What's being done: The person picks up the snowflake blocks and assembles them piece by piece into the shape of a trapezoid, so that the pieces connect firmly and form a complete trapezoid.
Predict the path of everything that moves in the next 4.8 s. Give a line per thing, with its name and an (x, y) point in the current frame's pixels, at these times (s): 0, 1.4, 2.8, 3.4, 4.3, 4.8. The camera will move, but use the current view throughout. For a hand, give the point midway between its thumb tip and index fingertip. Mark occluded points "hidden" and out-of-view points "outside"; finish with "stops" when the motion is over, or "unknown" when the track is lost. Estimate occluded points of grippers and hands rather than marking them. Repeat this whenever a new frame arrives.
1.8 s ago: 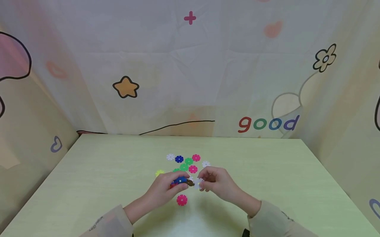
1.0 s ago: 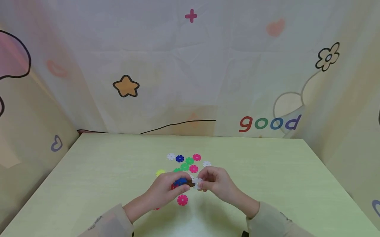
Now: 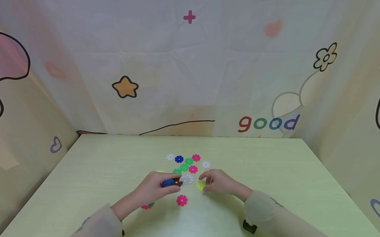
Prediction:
yellow snowflake block: (201, 186) (197, 180) (197, 182) (188, 177) (187, 180) (187, 182)
white snowflake block: (205, 165) (205, 165) (205, 165) (206, 165) (206, 164) (209, 174)
right hand: (202, 181) (198, 174) (199, 174) (203, 166) (206, 162) (210, 170)

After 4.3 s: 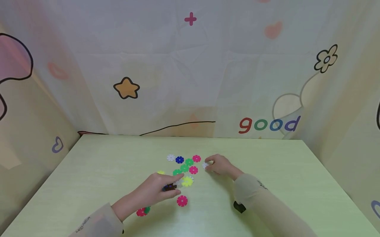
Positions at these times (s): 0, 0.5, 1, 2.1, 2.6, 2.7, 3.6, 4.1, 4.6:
multicolored snowflake block chain: (167, 188) (167, 188) (167, 188) (168, 189) (168, 188) (168, 188) (169, 187) (161, 201) (160, 199)
white snowflake block: (206, 165) (209, 174) (209, 178) (200, 181) (198, 182) (198, 183) (194, 179) (191, 178) (188, 177)
right hand: (207, 163) (211, 171) (211, 173) (202, 176) (200, 177) (199, 177) (197, 174) (192, 171) (191, 170)

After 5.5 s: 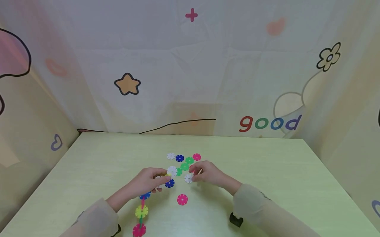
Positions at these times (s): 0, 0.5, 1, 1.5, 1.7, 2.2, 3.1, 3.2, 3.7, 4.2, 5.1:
multicolored snowflake block chain: (145, 196) (144, 196) (144, 196) (144, 197) (145, 196) (150, 196) (159, 197) (160, 197) (166, 198) (172, 198) (177, 198)
white snowflake block: (158, 188) (156, 188) (156, 188) (157, 188) (158, 187) (162, 185) (171, 184) (172, 184) hidden hidden hidden
yellow snowflake block: (168, 176) hidden hidden hidden hidden hidden hidden hidden (177, 170) (178, 169) (180, 167)
white snowflake block: (172, 171) (170, 171) (169, 171) (170, 171) (170, 170) (172, 168) (177, 165) (178, 165) (179, 163) (179, 161) (180, 160)
pink snowflake block: (192, 169) (193, 169) (194, 169) (195, 174) (199, 175) (194, 174) (184, 174) (183, 174) (184, 171) (184, 168) (185, 165)
left hand: (176, 172) (173, 173) (172, 172) (173, 173) (173, 172) (176, 164) (182, 161) (182, 161) (185, 161) stops
right hand: (193, 172) (190, 175) (192, 169) (198, 171) (201, 172) (197, 171) (188, 171) (187, 171) (187, 169) (186, 167) (188, 165)

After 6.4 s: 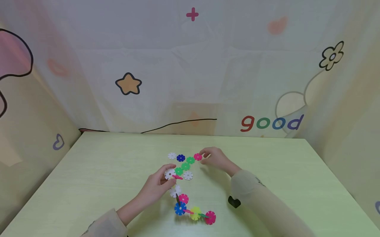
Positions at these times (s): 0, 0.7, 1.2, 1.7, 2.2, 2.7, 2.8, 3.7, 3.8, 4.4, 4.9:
multicolored snowflake block chain: (180, 209) (180, 209) (180, 209) (179, 208) (179, 208) (181, 208) (181, 208) (185, 205) (187, 202) (188, 198) (188, 198)
white snowflake block: (175, 192) (175, 192) (175, 192) (174, 191) (174, 191) (175, 191) (175, 191) (179, 189) (179, 187) (181, 185) (181, 184)
green snowflake block: (191, 160) (191, 160) (192, 162) (200, 170) (196, 175) (188, 179) (187, 179) (187, 177) (187, 176) stops
right hand: (202, 156) (196, 156) (195, 160) (203, 165) (198, 170) (191, 172) (191, 172) (191, 169) (191, 168) stops

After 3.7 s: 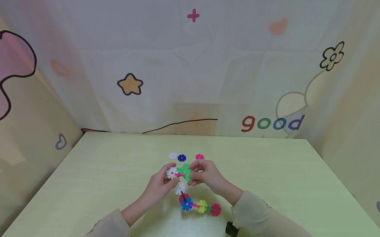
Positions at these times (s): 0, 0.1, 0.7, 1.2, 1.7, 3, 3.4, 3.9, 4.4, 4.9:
multicolored snowflake block chain: (186, 204) (188, 201) (189, 198) (189, 197) (189, 199) (173, 206) (174, 207) (178, 205) (183, 205) (184, 206)
white snowflake block: (180, 188) (180, 186) (182, 184) (182, 184) (180, 190) (163, 195) (163, 195) (168, 194) (173, 194) (174, 194)
yellow snowflake block: hidden hidden hidden hidden hidden (160, 191) (160, 192) (164, 191) (170, 189) (171, 189)
white snowflake block: (172, 173) (172, 172) (173, 170) (173, 170) (169, 178) (152, 181) (152, 181) (157, 180) hidden hidden
pink snowflake block: (179, 175) (179, 174) (180, 172) (180, 171) hidden (161, 180) (161, 180) (166, 179) (171, 177) hidden
green snowflake block: (188, 176) (188, 175) (188, 173) (188, 173) (184, 176) (170, 182) (171, 182) (175, 180) (179, 180) (181, 179)
left hand: (183, 168) (182, 167) (183, 165) (184, 165) (186, 170) (174, 176) (174, 176) (178, 174) (182, 173) (183, 172)
right hand: (192, 168) (192, 168) (193, 166) (193, 165) (189, 170) (192, 171) (195, 172) (200, 170) (197, 175) (195, 176)

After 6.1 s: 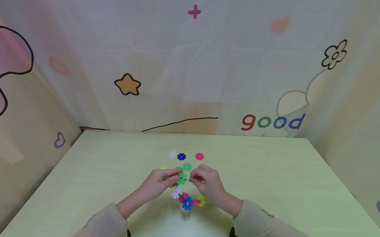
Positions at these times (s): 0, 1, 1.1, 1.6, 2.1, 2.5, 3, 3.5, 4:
multicolored snowflake block chain: (188, 203) (177, 209) (172, 208) (160, 207) (160, 208) (162, 208) (169, 207) (173, 206) (175, 206)
white snowflake block: (176, 193) (165, 198) (160, 197) (149, 195) (149, 196) (150, 196) (157, 196) (162, 197) (164, 198)
yellow snowflake block: (173, 187) hidden hidden hidden hidden (146, 190) (153, 191) hidden hidden
green snowflake block: (182, 178) (170, 184) (165, 183) (155, 180) (155, 181) (157, 181) (163, 182) (168, 183) (170, 185)
white snowflake block: (186, 178) (176, 182) (172, 182) (163, 179) (164, 180) (165, 181) (171, 181) (177, 184) (179, 186)
green snowflake block: (187, 167) (187, 167) (187, 167) (187, 167) (187, 168) (190, 171) (190, 175) (188, 181) (189, 185)
left hand: (186, 171) (179, 178) (174, 177) (164, 174) (163, 174) (165, 175) (171, 176) (177, 179) (179, 181)
right hand: (192, 176) (193, 178) (193, 177) (190, 164) (190, 165) (195, 167) (194, 169) (192, 174) (193, 178)

